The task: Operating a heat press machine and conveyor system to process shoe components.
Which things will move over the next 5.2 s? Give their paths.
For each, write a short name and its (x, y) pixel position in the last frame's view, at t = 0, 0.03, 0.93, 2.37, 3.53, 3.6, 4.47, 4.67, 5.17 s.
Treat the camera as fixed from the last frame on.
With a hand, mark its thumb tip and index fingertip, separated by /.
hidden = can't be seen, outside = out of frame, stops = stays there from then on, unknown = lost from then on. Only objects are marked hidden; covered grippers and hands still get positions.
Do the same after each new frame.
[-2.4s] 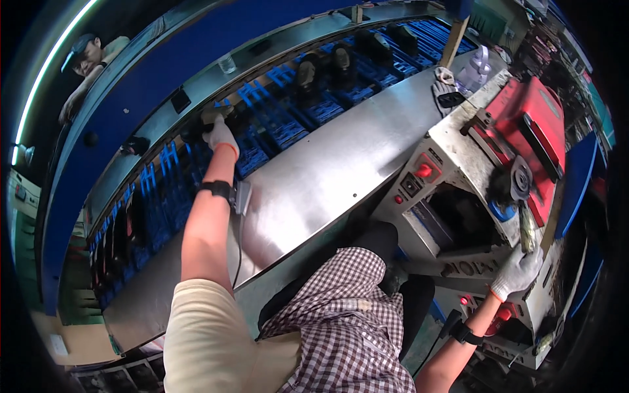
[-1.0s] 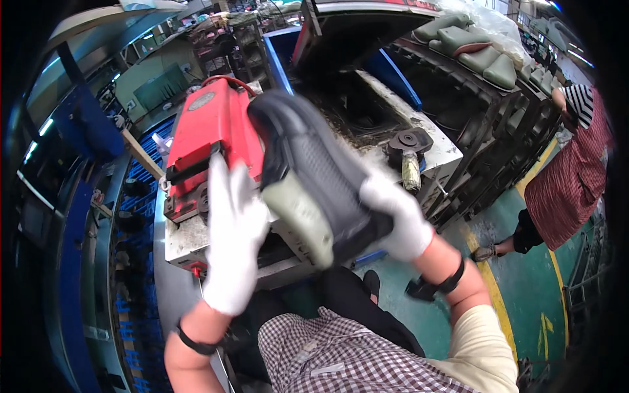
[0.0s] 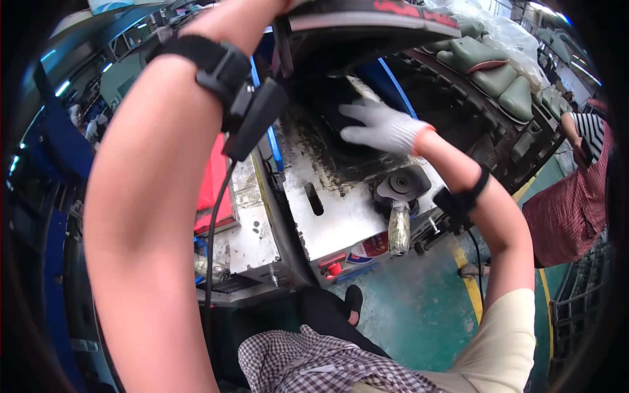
red heat press lid with black handle: (359, 29) (359, 34) (338, 101) stops
rotary latch with tape-wrapped handle: (400, 196) (400, 196) (398, 180) (408, 176) stops
left hand: outside outside (354, 163)/(376, 131) (193, 208)/(183, 204) (188, 207)/(180, 197) (189, 207)/(181, 197) unknown
right hand: (342, 138)/(341, 109) (347, 143)/(342, 113) (441, 169)/(438, 153) (190, 261)/(184, 226) stops

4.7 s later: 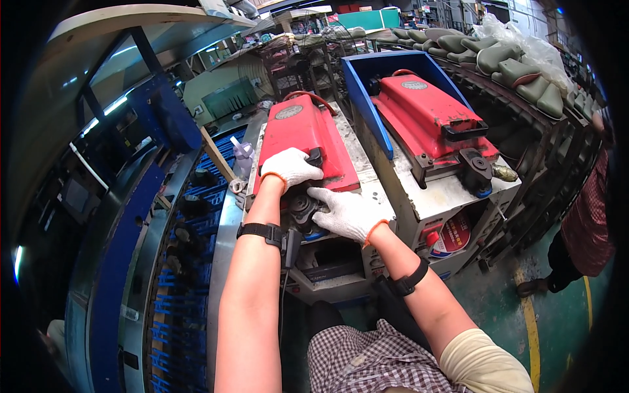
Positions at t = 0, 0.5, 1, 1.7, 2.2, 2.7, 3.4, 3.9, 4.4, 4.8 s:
black shoe on a pale green last: hidden hidden hidden hidden hidden hidden (290, 161) (288, 164) (228, 235) (184, 265)
red heat press lid with black handle: (304, 140) (304, 140) (304, 140) (304, 140) (304, 140) (306, 141) (288, 103) (257, 88) stops
rotary latch with tape-wrapped handle: (303, 207) (303, 207) (303, 207) (303, 207) (303, 207) (305, 206) (295, 218) stops
left hand: (319, 175)/(307, 172) (320, 175)/(307, 171) (320, 175)/(307, 171) (320, 175)/(308, 171) (320, 175)/(309, 170) (327, 177)/(310, 173) (277, 87)/(270, 68) (254, 173)/(239, 149) (208, 242)/(217, 224) (178, 271)/(179, 270)

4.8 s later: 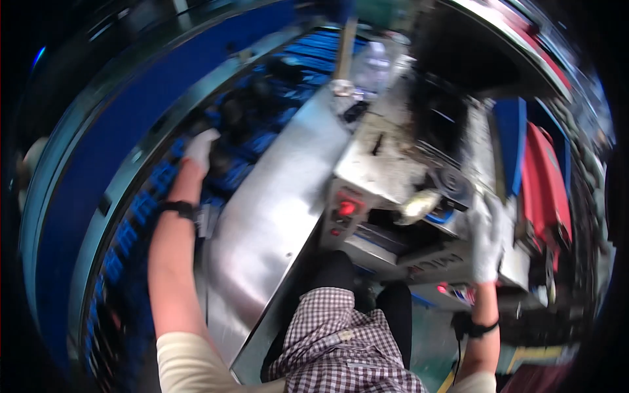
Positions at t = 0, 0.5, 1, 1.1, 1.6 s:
black shoe on a pale green last: (211, 133) (189, 142) hidden hidden hidden
left hand: (200, 136)/(201, 135) (188, 166)/(173, 156) (120, 304)/(99, 298) (115, 300)/(95, 303) (117, 282)/(96, 284)
right hand: (471, 209)/(478, 192) (442, 208)/(450, 200) (450, 200)/(459, 187) (458, 196)/(466, 183) (458, 194)/(460, 183)

